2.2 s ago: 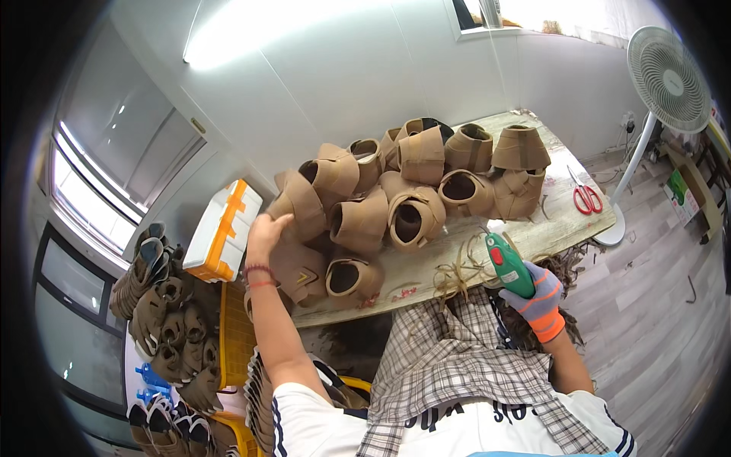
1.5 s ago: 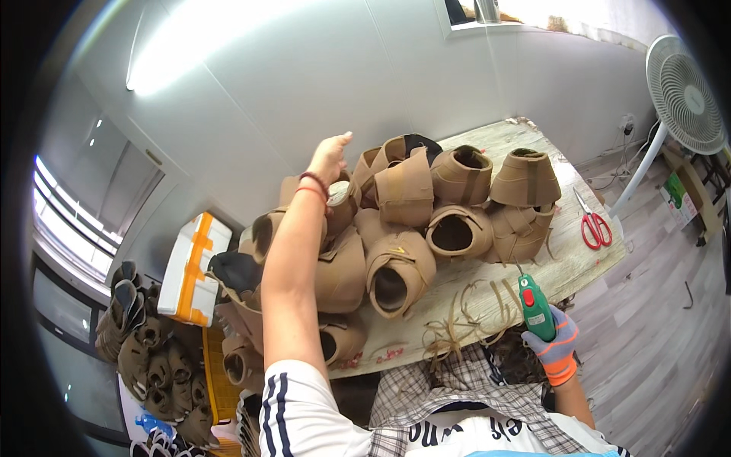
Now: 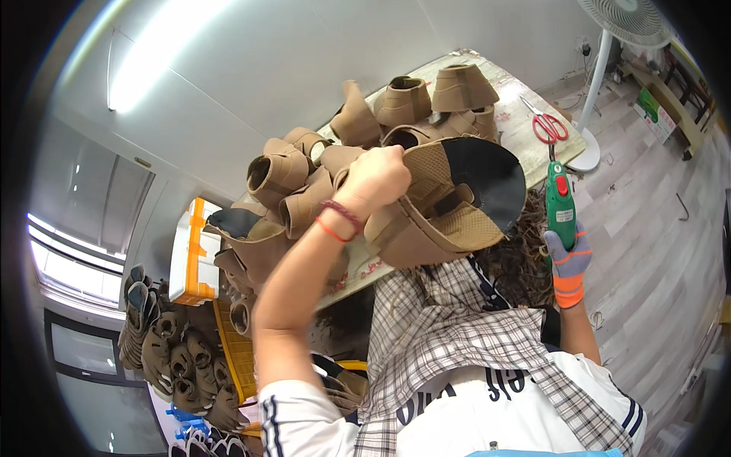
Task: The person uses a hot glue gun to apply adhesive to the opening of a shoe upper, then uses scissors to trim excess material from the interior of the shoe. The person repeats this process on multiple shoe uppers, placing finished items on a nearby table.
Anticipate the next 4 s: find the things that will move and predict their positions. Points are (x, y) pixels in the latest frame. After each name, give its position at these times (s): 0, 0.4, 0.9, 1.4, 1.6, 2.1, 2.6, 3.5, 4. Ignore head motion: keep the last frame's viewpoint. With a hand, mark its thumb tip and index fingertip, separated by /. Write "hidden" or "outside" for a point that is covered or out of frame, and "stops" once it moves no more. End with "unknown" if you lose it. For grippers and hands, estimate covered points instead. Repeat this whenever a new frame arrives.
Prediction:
green electric trimming tool: (560, 206) (544, 212) (509, 217) (520, 242) (516, 254) (519, 246) (546, 219) (523, 253) (508, 249)
nested tan shoe uppers: (440, 203) (453, 190) (454, 190) (441, 200) (433, 202) (436, 192) (453, 196) (416, 206) (424, 207)
left hand: (394, 167)/(393, 164) (430, 208)/(402, 187) (440, 227)/(441, 209) (438, 249)/(432, 228) (430, 252)/(421, 230) (455, 260)/(448, 246) (438, 265)/(429, 240) (344, 191)/(356, 180) (351, 192)/(369, 173)
right hand: (546, 232)/(560, 215) (534, 238)/(546, 222) (502, 240)/(515, 228) (509, 273)/(527, 242) (509, 289)/(522, 251) (507, 285)/(526, 250) (534, 257)/(547, 231) (520, 281)/(540, 248) (502, 278)/(520, 244)

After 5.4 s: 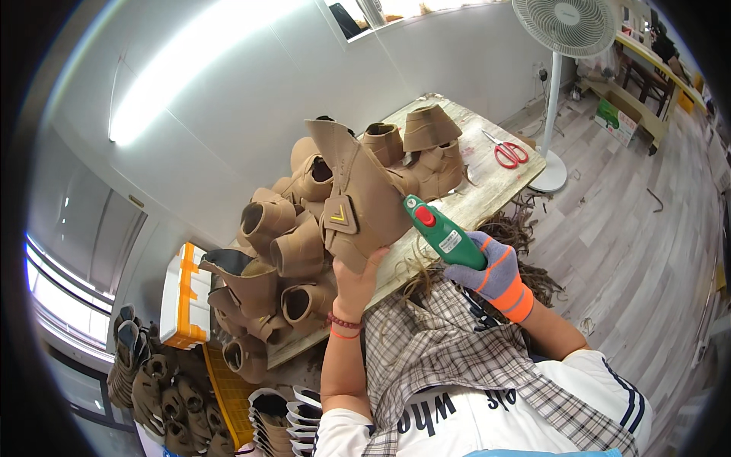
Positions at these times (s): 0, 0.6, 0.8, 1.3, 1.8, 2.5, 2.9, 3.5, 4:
green electric trimming tool: (444, 234) (481, 217) (478, 248) (469, 259) (452, 246) (491, 161) (481, 170) stops
red-handled scissors: (506, 151) (506, 151) (506, 151) (506, 151) (506, 151) (506, 151) (506, 151) (510, 153) (546, 185)
tan shoe upper: (361, 200) (369, 220) (358, 229) (362, 226) (359, 210) (293, 191) (300, 195) stops
bunch of tan trimmed strips: (418, 274) (418, 274) (418, 274) (418, 274) (418, 274) (418, 274) (418, 274) (434, 241) (492, 238)
left hand: (384, 250)/(376, 236) (335, 231)/(337, 209) (300, 216)/(312, 205) (312, 213)/(323, 203) (317, 205)/(326, 187) (301, 210)/(286, 204) (306, 217)/(293, 198) (433, 249)/(402, 221) (489, 246)/(489, 223)
right hand: (445, 275)/(453, 240) (477, 250)/(492, 220) (478, 275)/(487, 242) (473, 283)/(484, 249) (451, 276)/(463, 239) (487, 175)/(505, 171) (501, 143)/(507, 140) (518, 161)/(523, 150) (545, 180)/(542, 185)

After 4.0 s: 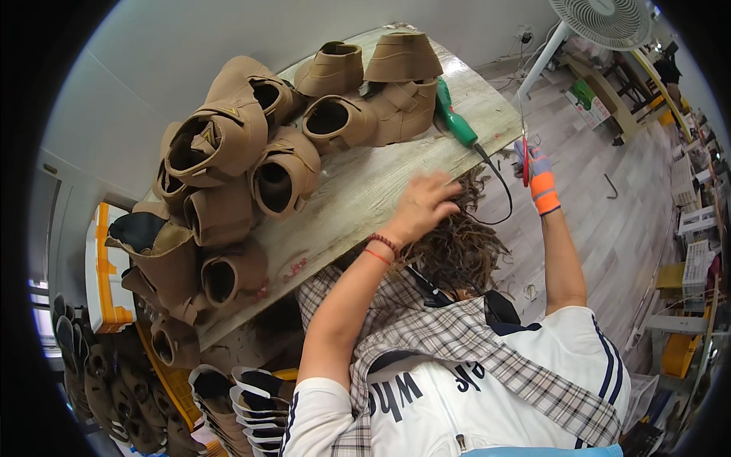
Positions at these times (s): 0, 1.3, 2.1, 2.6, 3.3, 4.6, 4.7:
red-handled scissors: (525, 154) (399, 228) (500, 210) (500, 202) (436, 212) (366, 301) (365, 302)
tan shoe upper: (157, 251) (157, 251) (157, 251) (157, 251) (148, 288) (332, 343) (331, 343)
left hand: (455, 213)/(457, 185) (335, 279)/(342, 292) (413, 239)/(415, 225) (392, 263)/(391, 231) (139, 322)/(141, 309) (294, 346)/(292, 330) (293, 346)/(291, 330)
right hand: (523, 147)/(517, 151) (418, 201)/(384, 246) (519, 198)/(476, 219) (513, 193)/(477, 214) (436, 220)/(426, 222) (381, 302)/(370, 287) (380, 302)/(368, 287)

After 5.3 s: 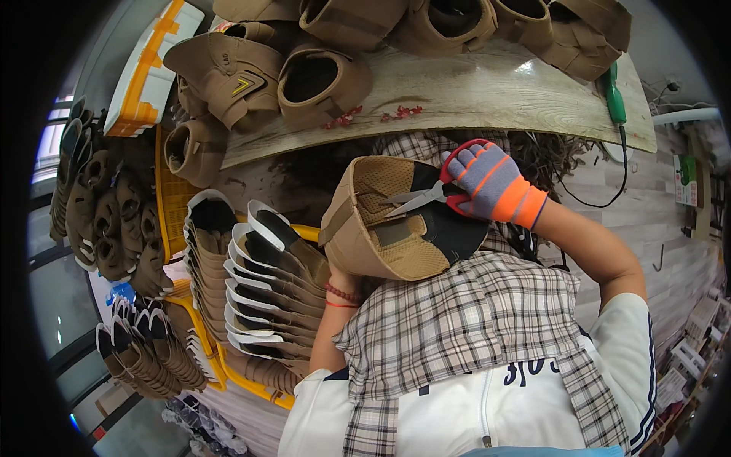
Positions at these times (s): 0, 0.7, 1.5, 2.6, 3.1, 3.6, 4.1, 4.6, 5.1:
red-handled scissors: (440, 191) (452, 181) (446, 234) (452, 227) (451, 235) (452, 241) (430, 222) (417, 223) (415, 230)
left hand: (342, 213)/(355, 194) (337, 211)/(344, 197) (366, 256)/(357, 249) (362, 260)/(362, 246) stops
right hand: (457, 197)/(457, 171) (464, 196)/(468, 174) (461, 242)/(462, 219) (472, 231)/(468, 210) (473, 240)/(474, 219) (473, 243)/(482, 233) (451, 232)/(448, 207) (440, 234)/(442, 212) (434, 249)/(442, 218)

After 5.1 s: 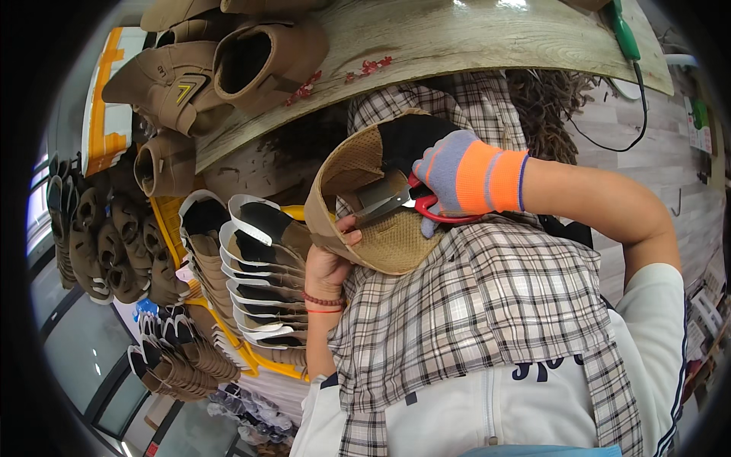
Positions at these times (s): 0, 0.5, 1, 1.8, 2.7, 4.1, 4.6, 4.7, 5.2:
red-handled scissors: (410, 197) (415, 186) (401, 174) (399, 178) (492, 137) (601, 83) (629, 100) (638, 108) (483, 152)
tan shoe upper: (382, 194) (380, 189) (379, 189) (375, 189) (358, 159) (519, 19) stops
left hand: (356, 235)/(356, 216) (344, 221)/(343, 205) (310, 187)/(317, 164) (309, 188)/(313, 169) (305, 168)/(297, 133) unknown
right hand: (434, 217)/(439, 178) (433, 216)/(459, 181) (409, 182)/(446, 190) (398, 197)/(433, 190) (476, 172)/(478, 143) (576, 72)/(579, 68) (599, 86)/(604, 81) (607, 100)/(612, 88) (500, 169)/(502, 143)

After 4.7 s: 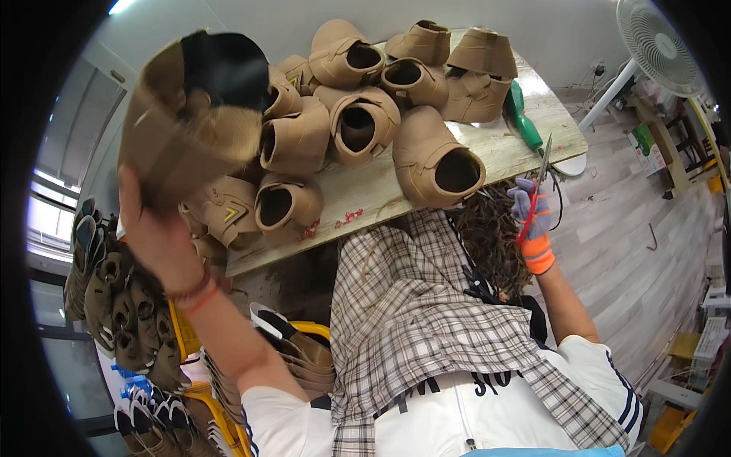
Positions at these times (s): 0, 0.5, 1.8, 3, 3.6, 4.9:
red-handled scissors: (537, 186) (425, 266) (399, 278) (399, 259) (418, 297) (415, 285)
tan shoe upper: (194, 114) (364, 304) (364, 306) (365, 309) (364, 303) (367, 302)
left hand: (136, 178)/(142, 157) (297, 305)/(320, 311) (332, 303)/(332, 293) (324, 302)/(322, 289) (346, 333)/(340, 325) (345, 334)/(347, 326)
right hand: (510, 195)/(514, 183) (439, 275)/(436, 256) (412, 283)/(405, 266) (413, 267)/(409, 253) (431, 302)/(426, 283) (428, 292)/(425, 273)

